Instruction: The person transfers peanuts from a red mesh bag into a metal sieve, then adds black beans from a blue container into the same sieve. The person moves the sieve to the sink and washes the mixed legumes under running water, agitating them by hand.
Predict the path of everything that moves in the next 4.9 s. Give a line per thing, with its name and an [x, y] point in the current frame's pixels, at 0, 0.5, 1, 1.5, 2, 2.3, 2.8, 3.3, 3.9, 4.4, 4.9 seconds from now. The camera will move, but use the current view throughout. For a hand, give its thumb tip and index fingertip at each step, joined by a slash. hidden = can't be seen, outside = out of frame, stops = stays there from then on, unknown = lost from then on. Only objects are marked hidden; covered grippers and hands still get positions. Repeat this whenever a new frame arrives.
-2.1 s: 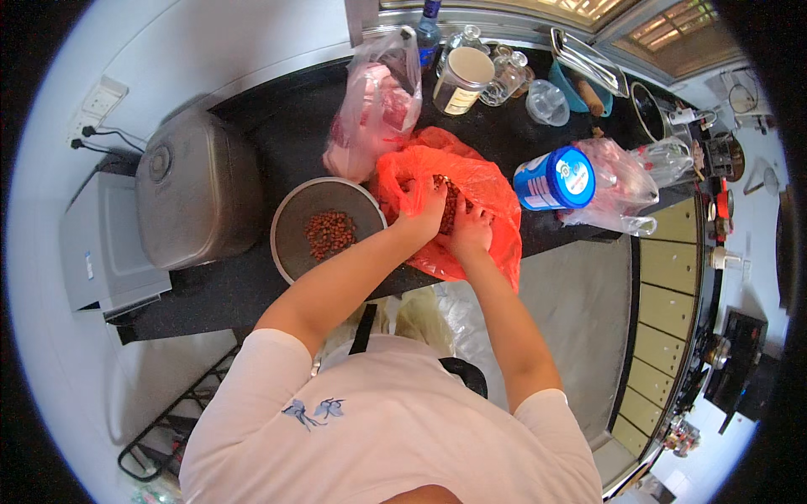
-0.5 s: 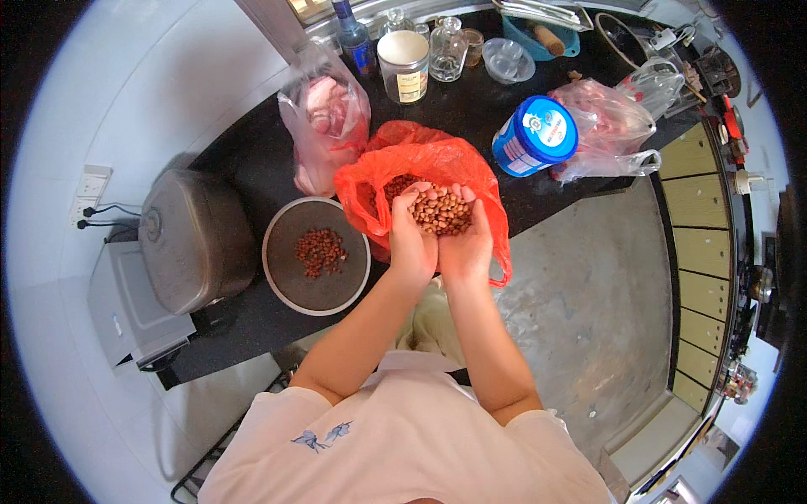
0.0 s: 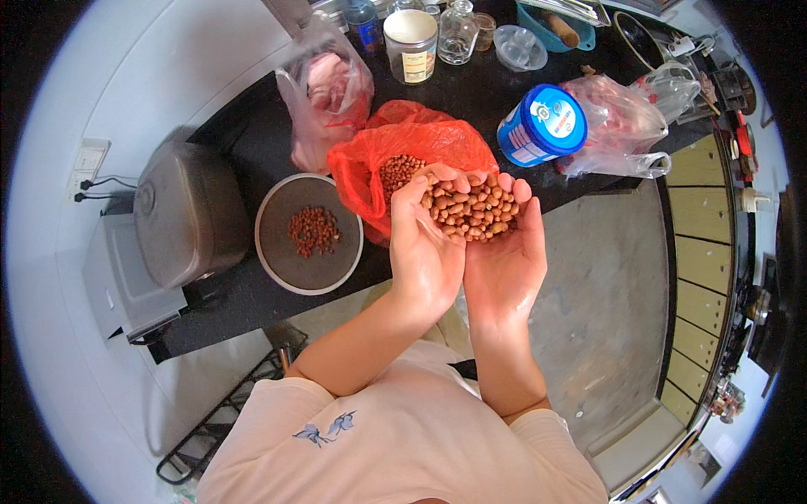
round metal sieve: [309, 233] [309, 233] [309, 233] [318, 233] [316, 255] [341, 280] [494, 325] [547, 320] [550, 252] [535, 218] [534, 221]
double handful of peanuts: [472, 208] [342, 239] [317, 227] hidden hidden hidden hidden hidden hidden hidden hidden
left hand: [414, 178]/[447, 180] [285, 231]/[311, 220] [288, 222]/[300, 208] [317, 232]/[309, 203] [318, 264]/[330, 251] [352, 296]/[375, 273] [502, 321]/[510, 313] [431, 188]/[443, 173] [432, 198]/[438, 188] [483, 174]/[484, 188] [530, 206]/[534, 197]
right hand: [538, 207]/[523, 186] [427, 210]/[383, 195] [354, 207]/[346, 204] [371, 253]/[393, 233] [363, 292]/[368, 270] [391, 325]/[395, 301] [519, 367]/[522, 344] [554, 369]/[561, 347] [563, 317]/[565, 295] [557, 276]/[556, 256] [559, 277]/[556, 256]

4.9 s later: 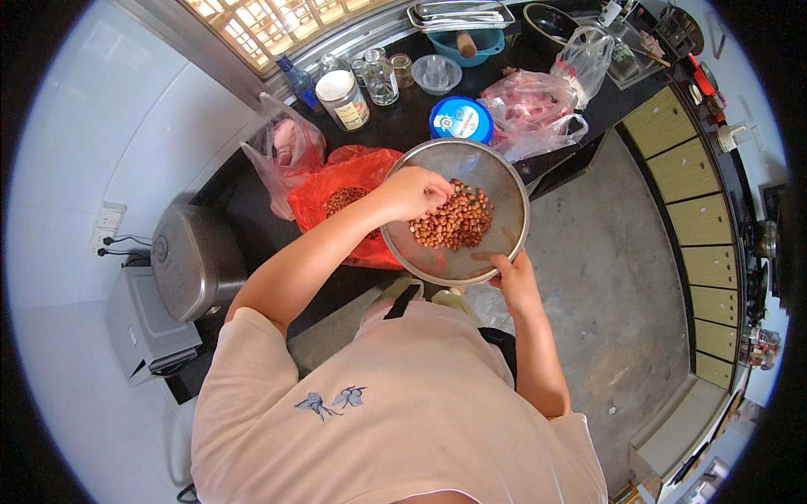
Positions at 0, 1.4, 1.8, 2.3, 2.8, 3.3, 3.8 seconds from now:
round metal sieve: [454, 212] [472, 212] [468, 220] [464, 228] [464, 225] stops
left hand: [443, 200]/[450, 193] [373, 187]/[393, 189] [408, 186]/[448, 185] [448, 193]/[504, 203] [455, 187]/[498, 195] [465, 224]/[501, 175] [464, 222]/[494, 176]
right hand: [495, 256]/[492, 240] [512, 256]/[504, 244] [518, 271]/[514, 249] [527, 297]/[528, 265] [528, 290]/[532, 251] stops

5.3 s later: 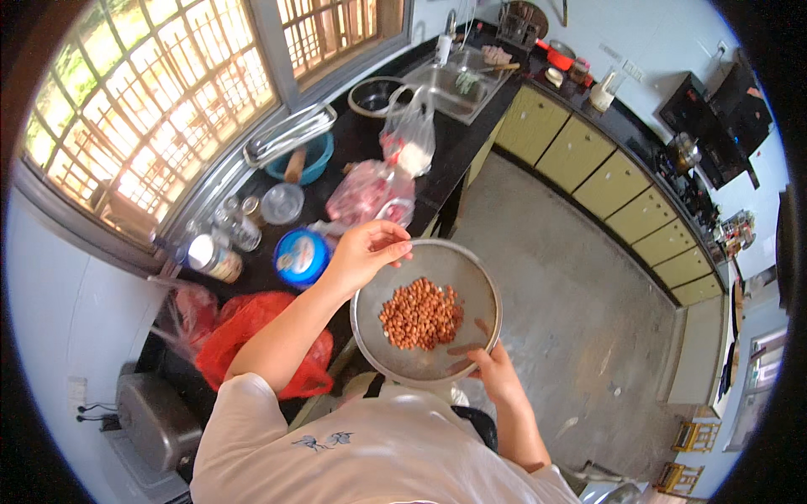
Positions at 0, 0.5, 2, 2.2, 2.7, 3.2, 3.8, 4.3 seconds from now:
red plastic bag of peanuts: hidden hidden [230, 365] [245, 359] [198, 417] [175, 440] [197, 443] [184, 450]
round metal sieve: [426, 311] [470, 291] [375, 334] [370, 331] [314, 326] [291, 318] [258, 336] [258, 336]
left hand: [407, 245]/[407, 238] [476, 143]/[469, 135] [300, 341]/[261, 305] [272, 340]/[270, 330] [187, 393]/[186, 383] [169, 430]/[167, 421] [197, 433]/[192, 426] [213, 443]/[179, 418]
right hand: [472, 352]/[475, 328] [508, 320]/[505, 305] [406, 359]/[405, 338] [404, 353]/[401, 332] [348, 342]/[343, 330] [315, 332]/[318, 319] [222, 437]/[188, 404] [210, 406]/[203, 400]

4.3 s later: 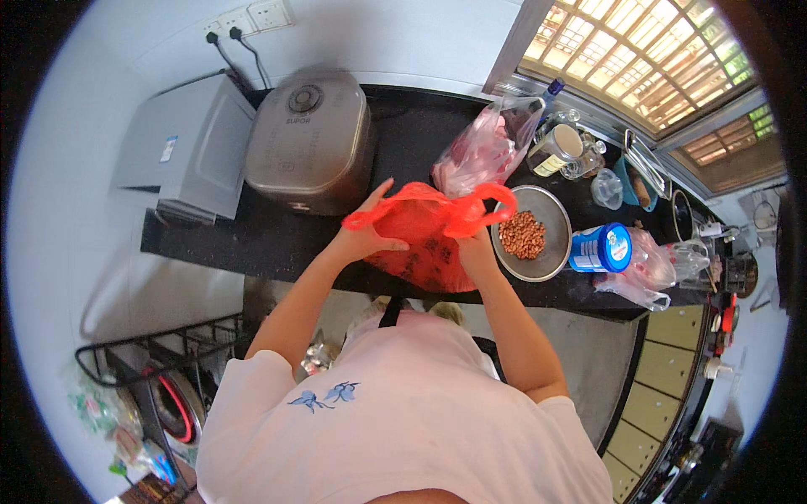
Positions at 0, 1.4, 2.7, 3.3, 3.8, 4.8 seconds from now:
red plastic bag of peanuts: [422, 239] [428, 251] [426, 232] [421, 236] [426, 240] [441, 244]
left hand: [404, 248]/[394, 187] [403, 242]/[405, 231] [392, 196]/[400, 192] [399, 199]/[410, 193] [398, 202]/[410, 193] [406, 192]/[417, 189]
right hand: [450, 224]/[446, 210] [521, 224]/[524, 222] [439, 251]/[427, 242] [430, 253]/[433, 240] [410, 231]/[406, 230] [545, 231]/[538, 223]

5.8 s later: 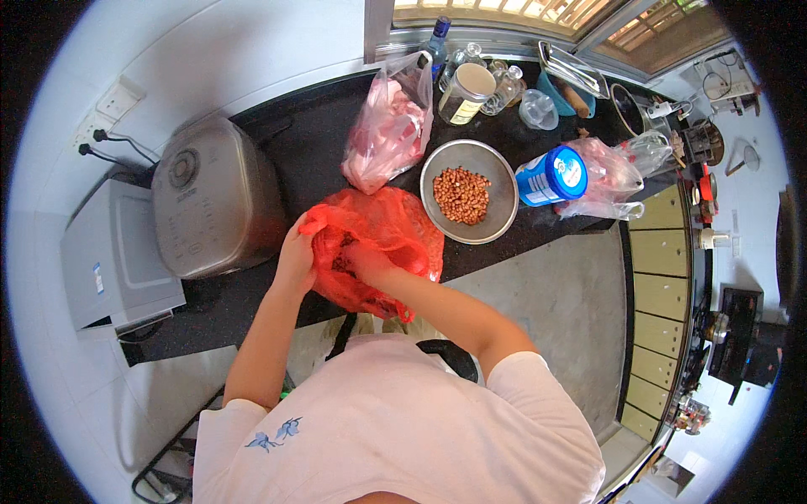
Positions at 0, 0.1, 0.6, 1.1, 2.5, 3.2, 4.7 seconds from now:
left hand: [319, 218]/[328, 207] [320, 218]/[330, 207] [318, 213]/[328, 203] [315, 217]/[323, 206] [402, 256]/[384, 222] [383, 232]/[384, 217] [375, 236]/[371, 239]
right hand: [342, 252]/[335, 245] [347, 247]/[342, 245] [410, 217]/[419, 232] [477, 181]/[472, 173] [344, 219]/[340, 208] [392, 231]/[384, 224] [399, 255]/[396, 253]

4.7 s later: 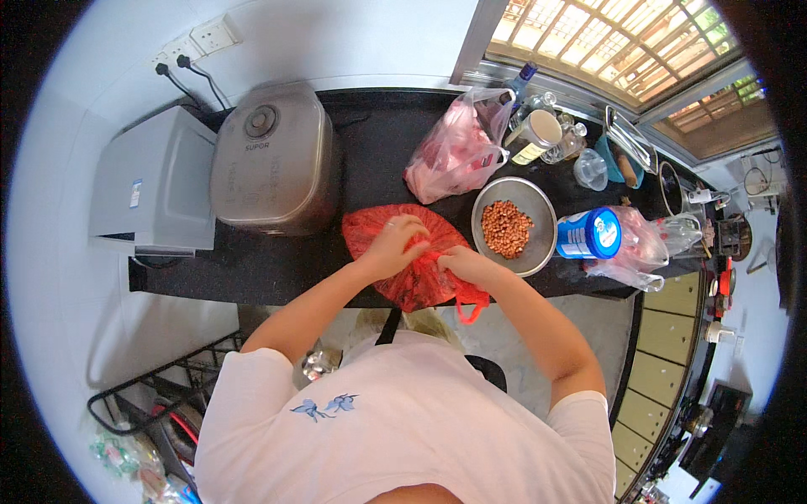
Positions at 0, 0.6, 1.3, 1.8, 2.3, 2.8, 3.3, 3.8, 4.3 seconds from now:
left hand: [421, 243]/[416, 244] [411, 252]/[412, 258] [416, 271]/[408, 261] [399, 264]/[397, 258] [393, 259]/[392, 247] [392, 259]/[380, 242] [393, 254]/[391, 245] [387, 256]/[384, 241] [397, 253]/[393, 235]
right hand: [437, 266]/[434, 264] [425, 291]/[421, 296] [418, 233]/[420, 232] [407, 265]/[394, 230] [404, 263]/[396, 219] [403, 261]/[386, 232] [406, 262]/[396, 239] [402, 257]/[396, 236] [414, 257]/[406, 240]

